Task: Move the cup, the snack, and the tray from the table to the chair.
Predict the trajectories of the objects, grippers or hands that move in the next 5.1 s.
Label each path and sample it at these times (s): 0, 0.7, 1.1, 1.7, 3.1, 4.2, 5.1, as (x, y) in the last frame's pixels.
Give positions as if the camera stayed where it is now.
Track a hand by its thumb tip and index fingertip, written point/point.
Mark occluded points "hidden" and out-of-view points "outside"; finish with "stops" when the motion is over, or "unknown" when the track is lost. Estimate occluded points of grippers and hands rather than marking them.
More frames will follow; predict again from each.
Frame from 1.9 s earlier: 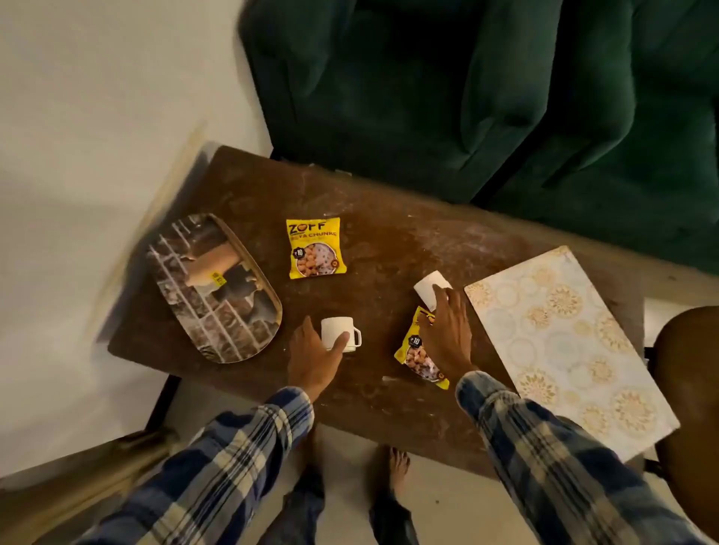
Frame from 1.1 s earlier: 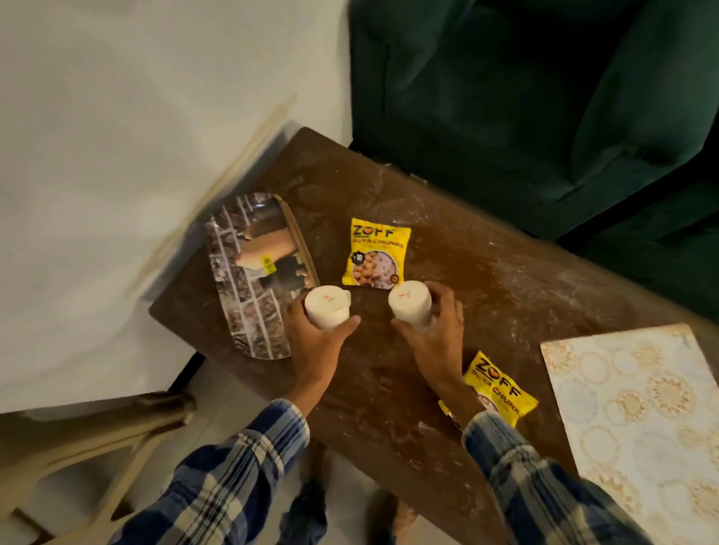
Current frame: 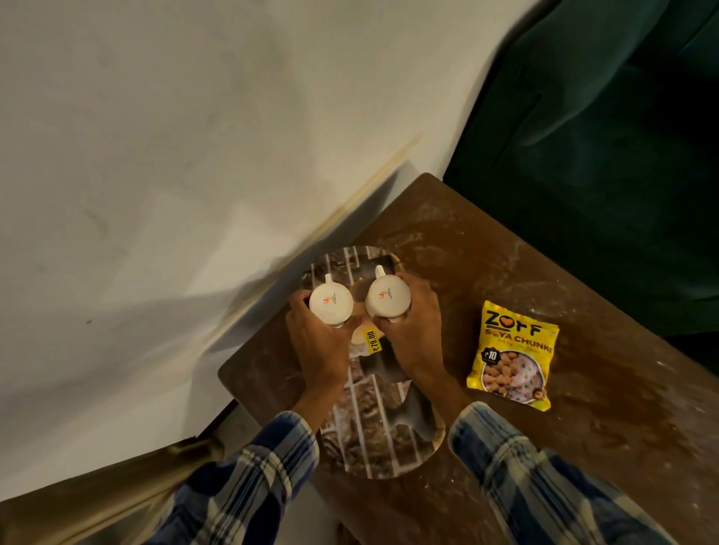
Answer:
white cup: (331, 305) (331, 300) (331, 300) (331, 300) (331, 300) (331, 300) outside
white cup: (389, 298) (386, 291) (386, 291) (386, 291) (386, 291) (386, 291) outside
yellow Zoff snack packet: (513, 355) (513, 355) (513, 355) (605, 429) (372, 336) (368, 334) outside
yellow Zoff snack packet: outside outside outside outside (382, 409) (381, 403) outside
brown patterned oval tray: (371, 363) (371, 363) (371, 363) (371, 363) (371, 363) (370, 355) outside
left hand: (365, 316)/(318, 296) (414, 376)/(378, 342) (518, 378)/(480, 353) (610, 452)/(602, 419) (366, 369)/(356, 337) (318, 359)/(313, 350) outside
right hand: (370, 315)/(396, 279) (463, 398)/(482, 365) outside outside (392, 422)/(390, 390) (421, 351)/(429, 331) outside

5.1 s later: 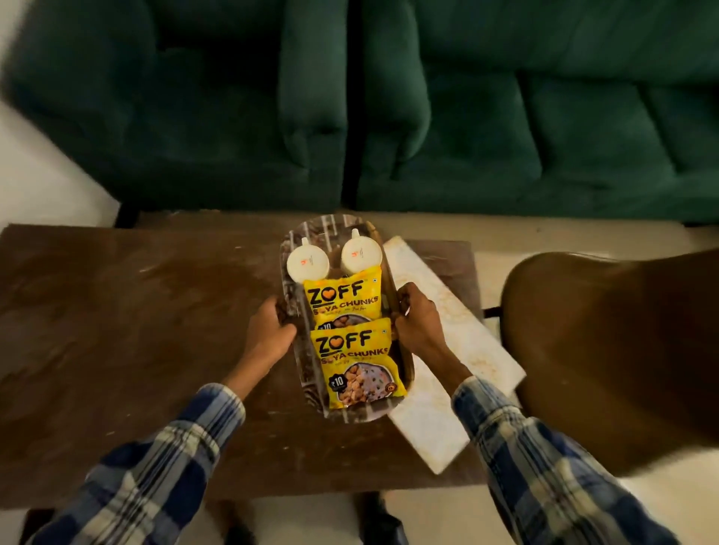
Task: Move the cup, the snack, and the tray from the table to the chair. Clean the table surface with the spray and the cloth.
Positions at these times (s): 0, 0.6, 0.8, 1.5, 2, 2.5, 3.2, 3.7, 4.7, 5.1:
white cup: (308, 264) (545, 291) (554, 300) (565, 308) (565, 308) (565, 308) (565, 308) hidden hidden hidden
white cup: (361, 255) (593, 300) (599, 309) (603, 312) (603, 312) (603, 312) (603, 312) hidden hidden hidden
yellow Zoff snack packet: (345, 301) (566, 328) (573, 333) (592, 338) (592, 338) (592, 338) (592, 338) hidden hidden hidden
yellow Zoff snack packet: (358, 363) (560, 380) (566, 382) (595, 381) (595, 381) (595, 381) (595, 381) hidden hidden hidden
brown patterned oval tray: (347, 319) (557, 345) (562, 350) (570, 352) (581, 344) (581, 344) (581, 344) hidden hidden hidden
white placemat with gold pattern: (449, 360) (449, 360) (449, 360) (449, 360) (449, 360) (411, 352) (501, 352) (600, 363) (588, 352) (588, 352)
left hand: (293, 328)/(293, 314) (511, 326)/(509, 319) (525, 331)/(521, 320) (537, 345)/(532, 329) (445, 319)/(442, 312) (360, 358)/(335, 362) (434, 332)/(420, 319) (546, 324)/(538, 313) (500, 323)/(490, 307) (326, 329)/(311, 305)
right hand: (399, 315)/(399, 306) (596, 354)/(600, 346) (600, 361)/(603, 350) (609, 364)/(615, 346) (506, 323)/(504, 310) (451, 321)/(460, 308) (553, 331)/(549, 319) (666, 355)/(663, 344) (586, 341)/(592, 321) (367, 323)/(363, 301)

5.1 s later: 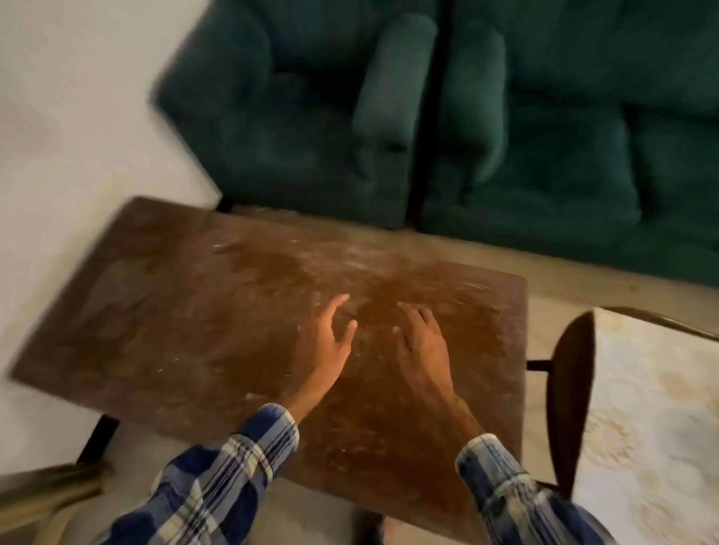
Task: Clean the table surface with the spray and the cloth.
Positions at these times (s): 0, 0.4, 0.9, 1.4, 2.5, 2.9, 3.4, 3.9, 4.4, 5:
white spray bottle with blue nozzle: hidden outside outside outside outside (138, 405) (156, 345) (86, 381) (93, 430) (147, 431)
maroon checked cloth: hidden outside outside outside (26, 400) (239, 314) (258, 275) (189, 267) (184, 292) (202, 327)
left hand: (355, 321)/(347, 296) outside outside outside outside (134, 358)/(129, 360) (157, 292)/(161, 307) (91, 329)/(91, 342) (89, 380)/(93, 394) (143, 379)/(136, 384)
right hand: (398, 328)/(400, 306) (33, 417)/(64, 380) outside outside (21, 395)/(10, 379) (227, 298)/(240, 284) (251, 264)/(262, 251) (179, 255)/(192, 242) (171, 282)/(181, 267) (191, 325)/(193, 301)

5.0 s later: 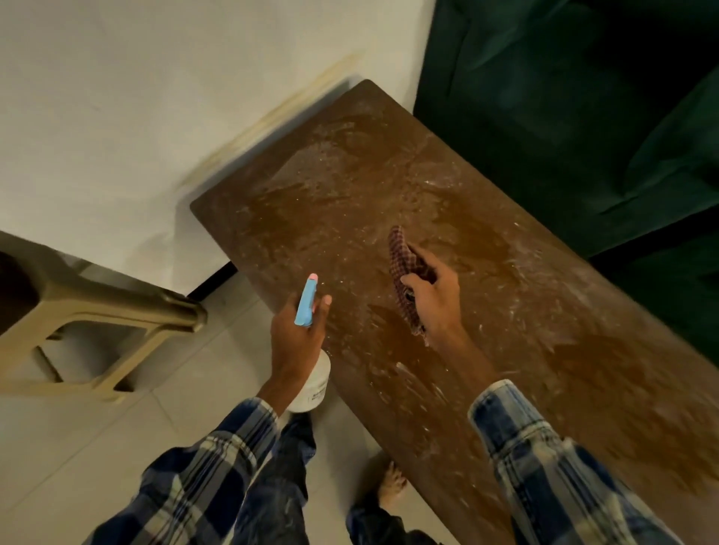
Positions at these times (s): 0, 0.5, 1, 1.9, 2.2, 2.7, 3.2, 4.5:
white spray bottle with blue nozzle: (307, 354) (356, 351) (283, 272) (183, 253) (175, 256) (259, 204) (243, 176) (291, 139)
maroon checked cloth: (407, 279) (495, 323) (413, 247) (232, 199) (244, 218) (362, 167) (290, 163) (374, 139)
left hand: (328, 302)/(317, 301) (387, 305)/(372, 314) (308, 233)/(299, 231) (191, 217)/(187, 222) (183, 221)/(176, 220) (275, 176)/(269, 163) (260, 148)/(252, 146) (315, 118)/(310, 113)
right hand: (403, 273)/(411, 245) (497, 315)/(511, 296) (393, 235)/(404, 211) (214, 218)/(198, 201) (226, 247)/(205, 228) (338, 175)/(331, 148) (258, 182)/(251, 158) (350, 145)/(350, 121)

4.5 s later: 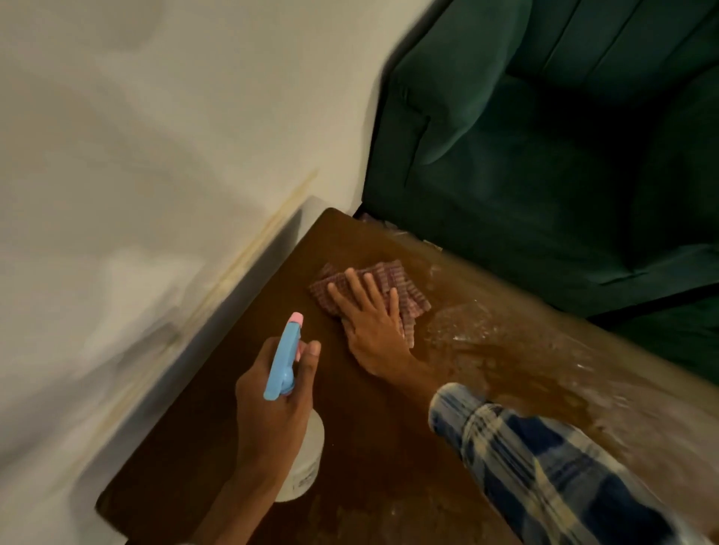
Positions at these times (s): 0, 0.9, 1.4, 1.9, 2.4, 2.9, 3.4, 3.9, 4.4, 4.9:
white spray bottle with blue nozzle: (292, 418) (417, 464) (496, 527) (446, 500) (334, 420) (277, 495) outside outside outside outside
maroon checked cloth: (371, 296) (519, 358) (628, 442) (571, 363) (390, 275) (376, 308) (295, 466) (261, 544) outside (462, 534)
left hand: (321, 357)/(311, 352) (446, 392)/(444, 395) (536, 444)/(512, 441) (470, 419)/(452, 410) (357, 355)/(348, 353) (295, 411)/(279, 412) outside outside outside outside
right hand: (343, 315)/(334, 281) (485, 361)/(484, 325) (597, 445)/(593, 405) (536, 353)/(544, 321) (361, 288)/(354, 256) (350, 327)/(336, 296) (293, 518)/(247, 507) outside outside outside/(407, 525)

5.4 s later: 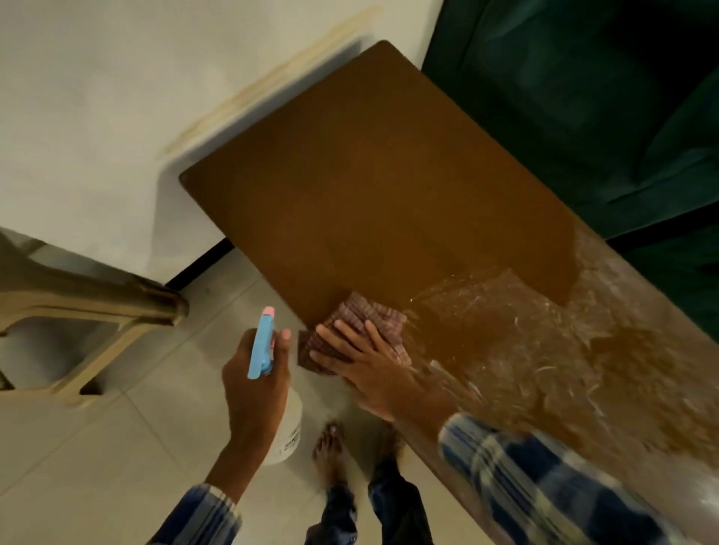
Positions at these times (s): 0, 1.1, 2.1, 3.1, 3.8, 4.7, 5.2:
white spray bottle with blue nozzle: (273, 396) (473, 316) (403, 148) (525, 253) (610, 331) (614, 357) (593, 322)
maroon checked cloth: (355, 335) (591, 343) (450, 130) (582, 314) (638, 430) (706, 458) (651, 329)
left hand: (288, 338)/(281, 349) (513, 278)/(499, 280) (435, 123)/(426, 118) (573, 235)/(562, 231) (680, 326)/(658, 317) (681, 352)/(652, 341) (641, 300)/(620, 287)
right hand: (342, 376)/(316, 348) (557, 332)/(575, 306) (421, 130)/(430, 103) (548, 307)/(575, 279) (597, 412)/(631, 390) (676, 429)/(709, 417) (620, 318)/(641, 291)

